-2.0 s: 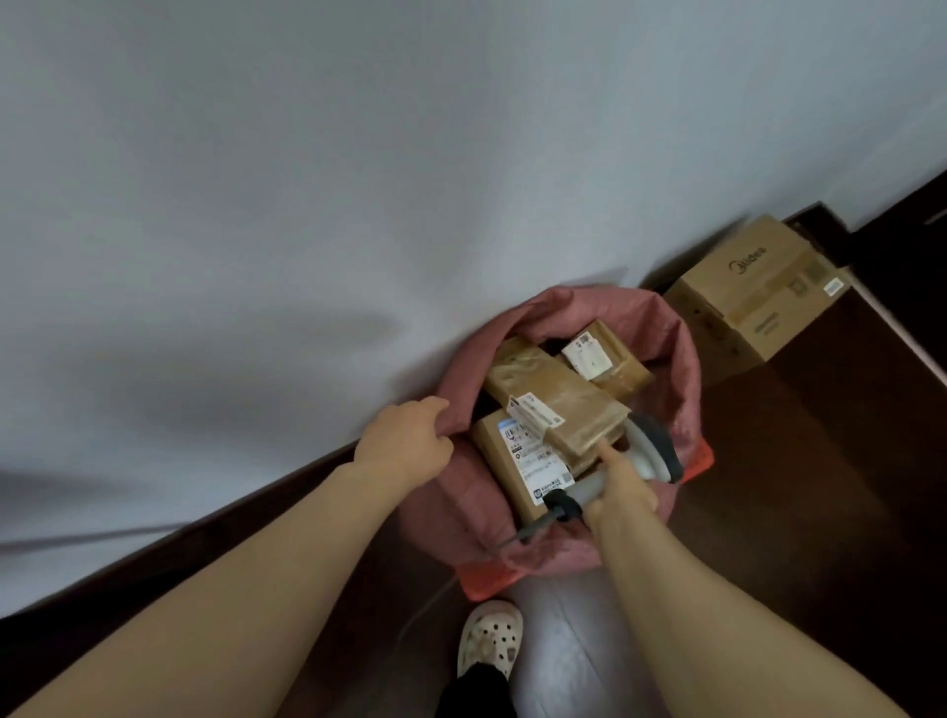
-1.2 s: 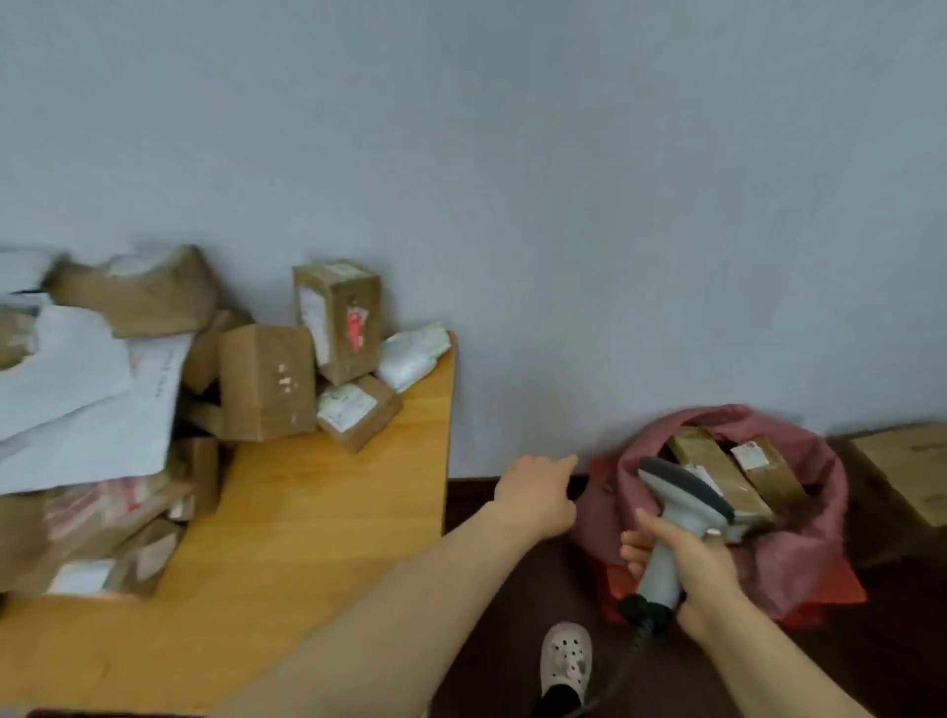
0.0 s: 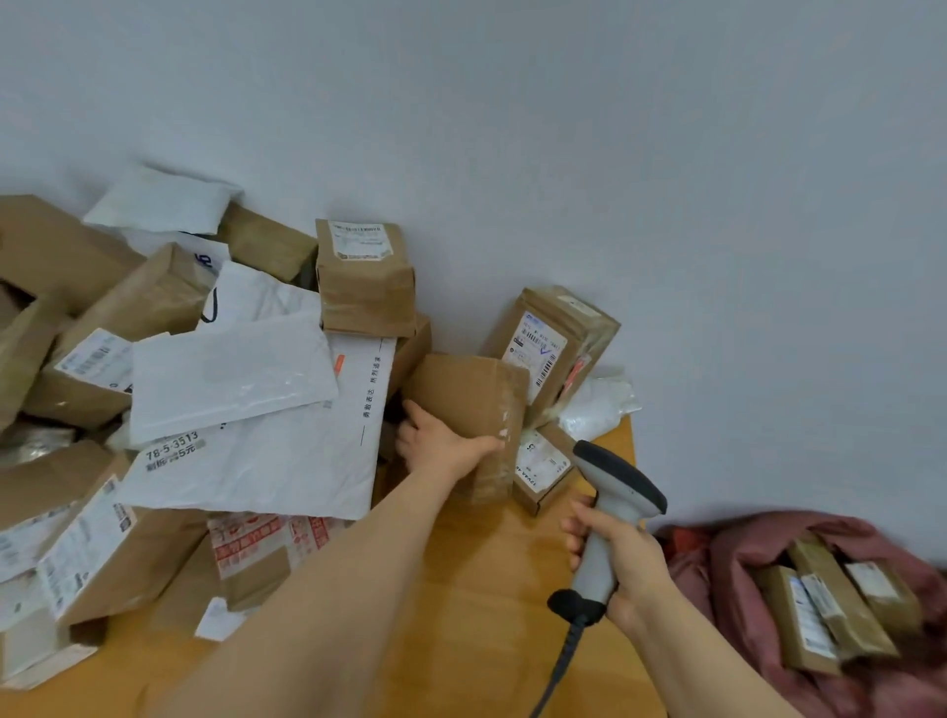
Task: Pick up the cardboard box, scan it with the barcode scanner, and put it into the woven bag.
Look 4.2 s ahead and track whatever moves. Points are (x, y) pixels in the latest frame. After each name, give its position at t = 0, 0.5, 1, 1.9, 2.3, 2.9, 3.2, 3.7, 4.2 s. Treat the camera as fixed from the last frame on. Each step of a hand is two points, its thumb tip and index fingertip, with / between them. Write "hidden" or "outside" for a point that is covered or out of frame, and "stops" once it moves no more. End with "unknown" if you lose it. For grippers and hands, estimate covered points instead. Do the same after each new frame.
gray barcode scanner: (611, 512) (661, 587) (599, 698) (635, 682) (609, 701) outside outside outside (710, 682)
cardboard box with white shipping label: (466, 419) (541, 558) outside (477, 530) (421, 524) (288, 534) (290, 538) (296, 527) (474, 553)
left hand: (500, 441)/(403, 402) (521, 579)/(536, 559) outside outside/(454, 634) (483, 592)/(447, 545) (299, 620)/(240, 547) (294, 628)/(242, 557) (299, 613)/(253, 539) (447, 631)/(434, 582)
right hand: (565, 512)/(568, 508) (604, 613)/(599, 580) outside/(544, 715) (634, 597)/(570, 618) (569, 645)/(528, 619) outside outside outside (635, 683)/(653, 643)

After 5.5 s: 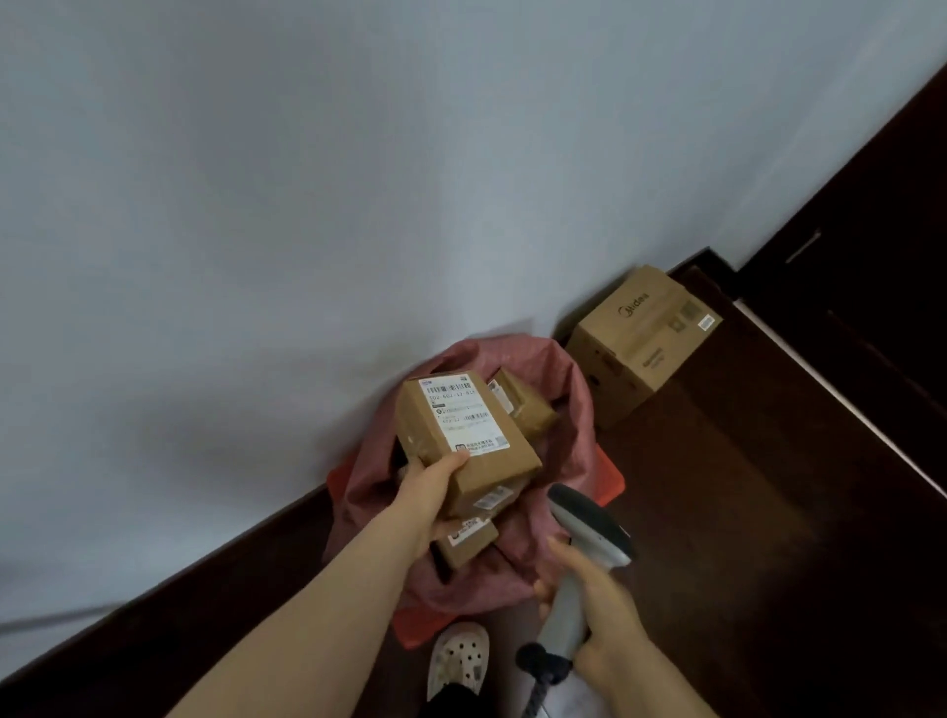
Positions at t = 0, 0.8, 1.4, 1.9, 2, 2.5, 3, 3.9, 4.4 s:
gray barcode scanner: (583, 565) (513, 599) hidden hidden hidden hidden hidden hidden hidden
cardboard box with white shipping label: (466, 441) (459, 421) stops
left hand: (467, 451)/(441, 443) (398, 520)/(367, 461) unknown
right hand: (536, 548)/(539, 562) (451, 592)/(460, 592) unknown

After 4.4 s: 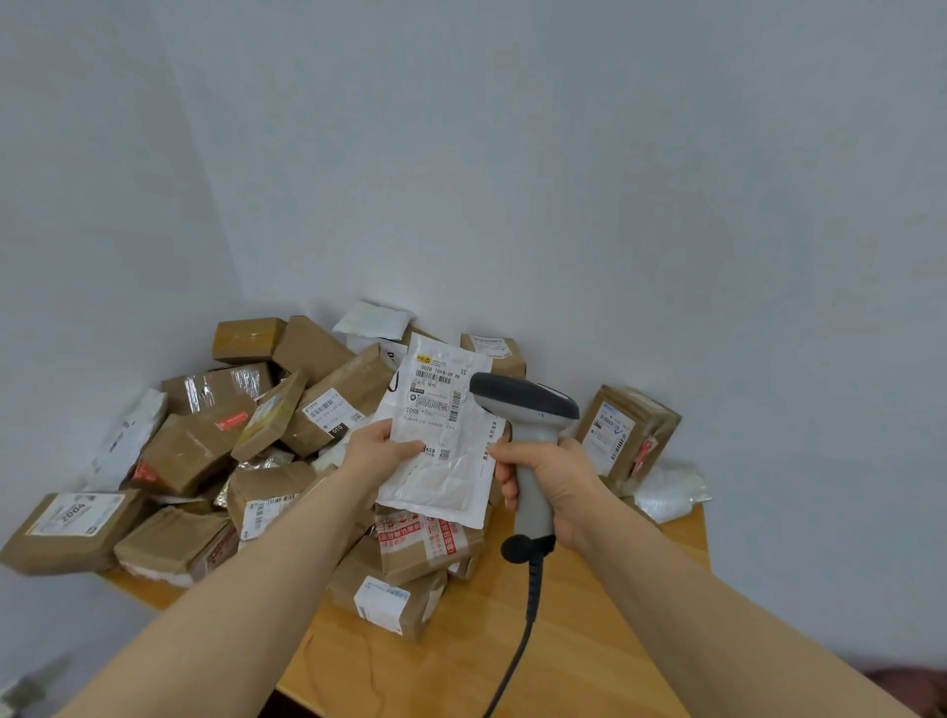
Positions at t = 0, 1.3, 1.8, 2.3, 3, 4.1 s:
gray barcode scanner: (533, 441) outside outside outside outside (778, 566)
small white express bag: (441, 419) outside outside outside outside outside
left hand: (422, 446)/(418, 429) outside outside outside outside (656, 422)/(604, 370)
right hand: (486, 451)/(495, 453) outside outside outside outside (716, 580)/(718, 567)

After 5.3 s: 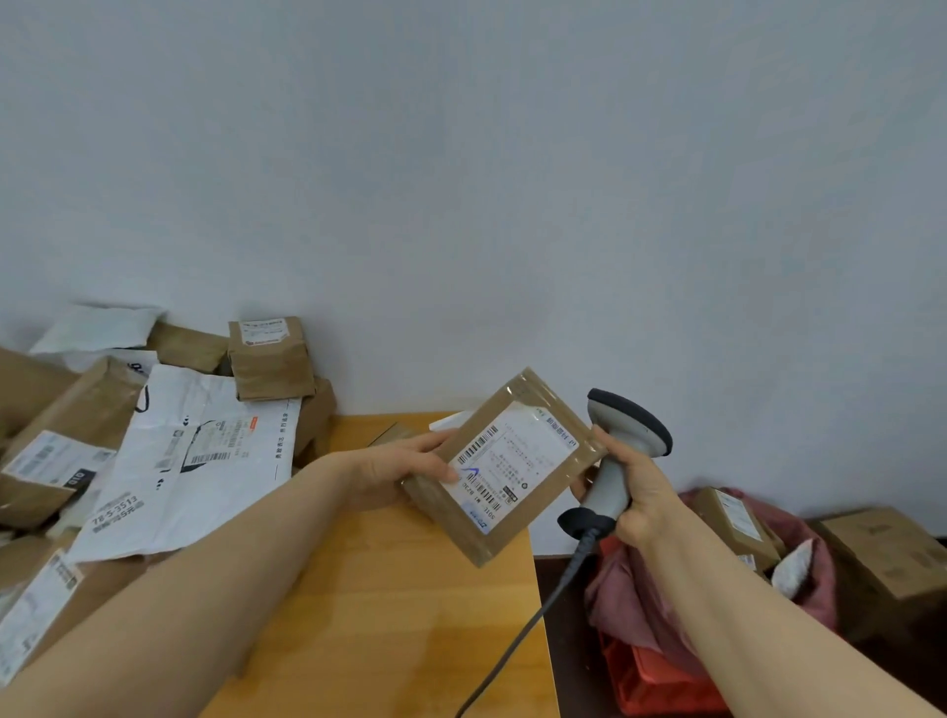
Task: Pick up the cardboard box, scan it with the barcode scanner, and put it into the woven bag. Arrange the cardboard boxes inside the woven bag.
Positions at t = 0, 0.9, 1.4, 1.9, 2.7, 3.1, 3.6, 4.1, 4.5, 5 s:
gray barcode scanner: (618, 456) (593, 461) (563, 468) (550, 469) (475, 577) (527, 590) hidden hidden hidden hidden
pink woven bag: (718, 585) (718, 585) (718, 585) (718, 585) (718, 585) (718, 585) (718, 585) (718, 585) (724, 581) (741, 576)
taped cardboard box with red sticker: (503, 465) (447, 403) (445, 421) (443, 425) (485, 445) (675, 460) (895, 511) (867, 508) (860, 510) (849, 510)
left hand: (463, 485)/(482, 445) (434, 364)/(411, 347) (442, 369)/(424, 357) (441, 371)/(424, 365) (461, 430)/(454, 450) (655, 448)/(631, 447) (879, 516)/(818, 488) (857, 524)/(802, 493) (848, 517)/(801, 505) (846, 516)/(780, 500)
right hand: (582, 434)/(577, 442) (557, 480)/(559, 471) (534, 492)/(544, 492) (521, 493)/(532, 486) (475, 594)/(491, 599) (696, 604)/(693, 605) (939, 648)/(939, 644) (898, 618)/(889, 603) (817, 591)/(820, 595) (871, 604)/(863, 609)

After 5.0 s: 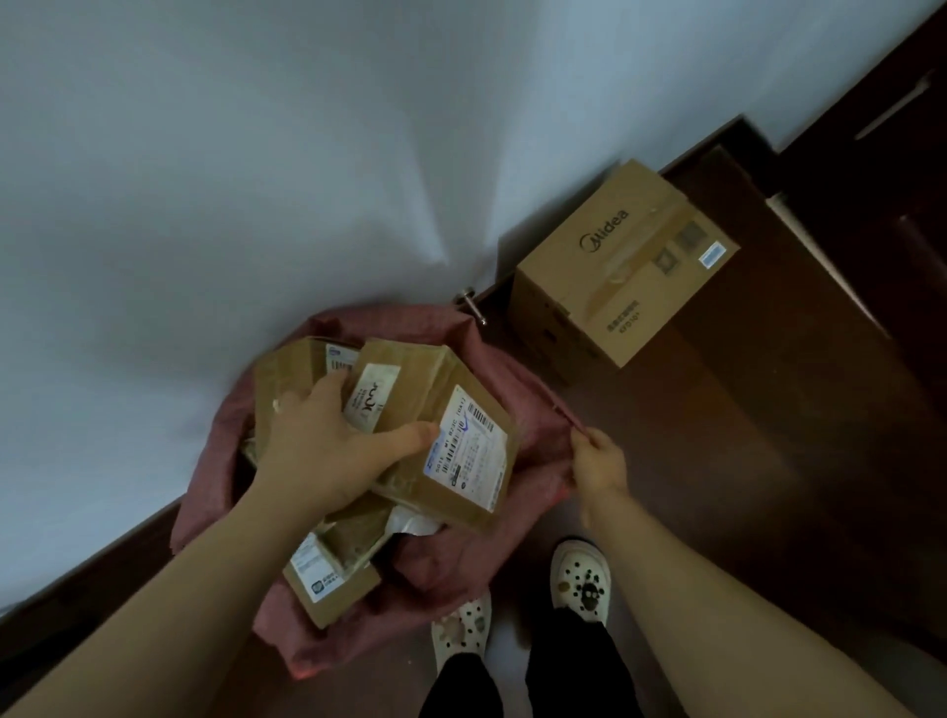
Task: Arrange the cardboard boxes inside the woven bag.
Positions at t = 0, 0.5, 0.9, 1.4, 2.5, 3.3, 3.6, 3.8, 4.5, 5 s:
pink woven bag: (377, 481) (377, 480) (362, 483) (312, 523) (325, 497) (220, 579) (215, 572) (249, 536) outside outside
taped cardboard box with red sticker: (429, 432) (435, 451) (430, 442) (358, 463) stops
left hand: (438, 430)/(354, 364) (473, 476)/(367, 387) (474, 473)/(376, 387) (275, 487)/(287, 467) (144, 469)/(146, 460) outside (169, 670)/(120, 524) (152, 670)/(184, 663) unknown
right hand: (569, 430)/(561, 434) (539, 443)/(533, 415) (504, 355)/(476, 406) (321, 433)/(376, 399) (413, 329)/(394, 319) outside/(143, 544) (89, 409)/(80, 416) outside/(115, 432) unknown

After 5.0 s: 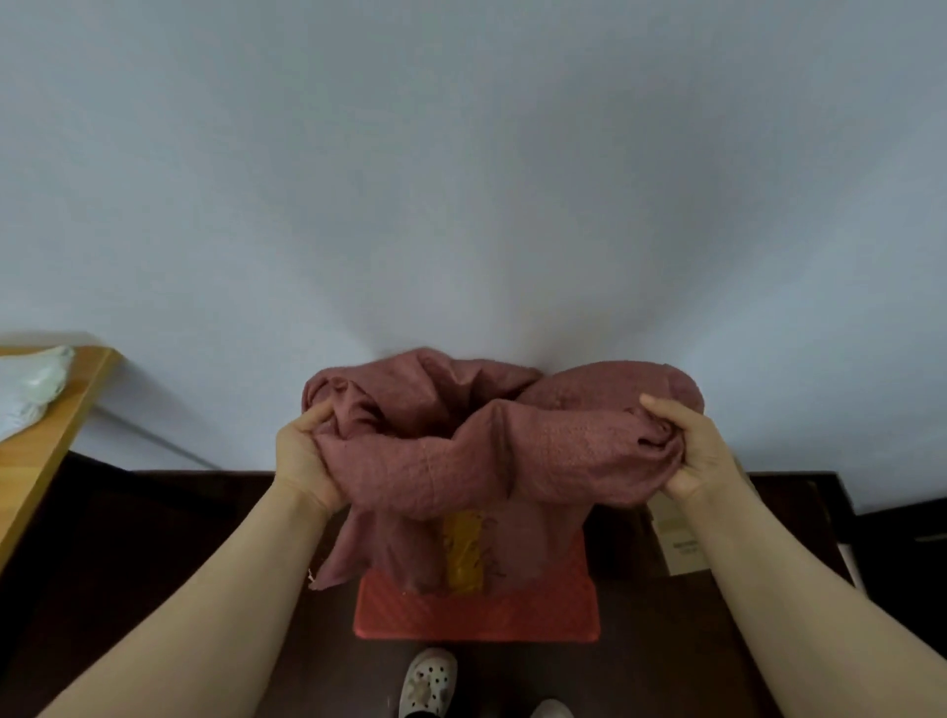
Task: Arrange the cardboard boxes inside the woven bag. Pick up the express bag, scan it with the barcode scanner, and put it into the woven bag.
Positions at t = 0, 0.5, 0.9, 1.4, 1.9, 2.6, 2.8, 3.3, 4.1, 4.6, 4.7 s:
pink woven bag: (496, 452) (483, 527) (472, 524) (473, 514) (479, 506) (467, 530) (485, 502) (466, 516) outside stops
left hand: (348, 400)/(378, 389) (324, 572)/(326, 554) (381, 557)/(313, 519) (400, 455)/(397, 471) (466, 508)/(465, 455) (453, 498)/(444, 448) (446, 472)/(437, 420) (434, 498)/(435, 440) outside/(28, 654) outside outside
right hand: (633, 400)/(624, 391) (631, 545)/(623, 525) (577, 515)/(614, 482) (552, 463)/(553, 448) (480, 502)/(498, 477) (520, 548)/(522, 514) (544, 467)/(553, 423) (537, 510)/(531, 481) (168, 695)/(178, 626) outside outside

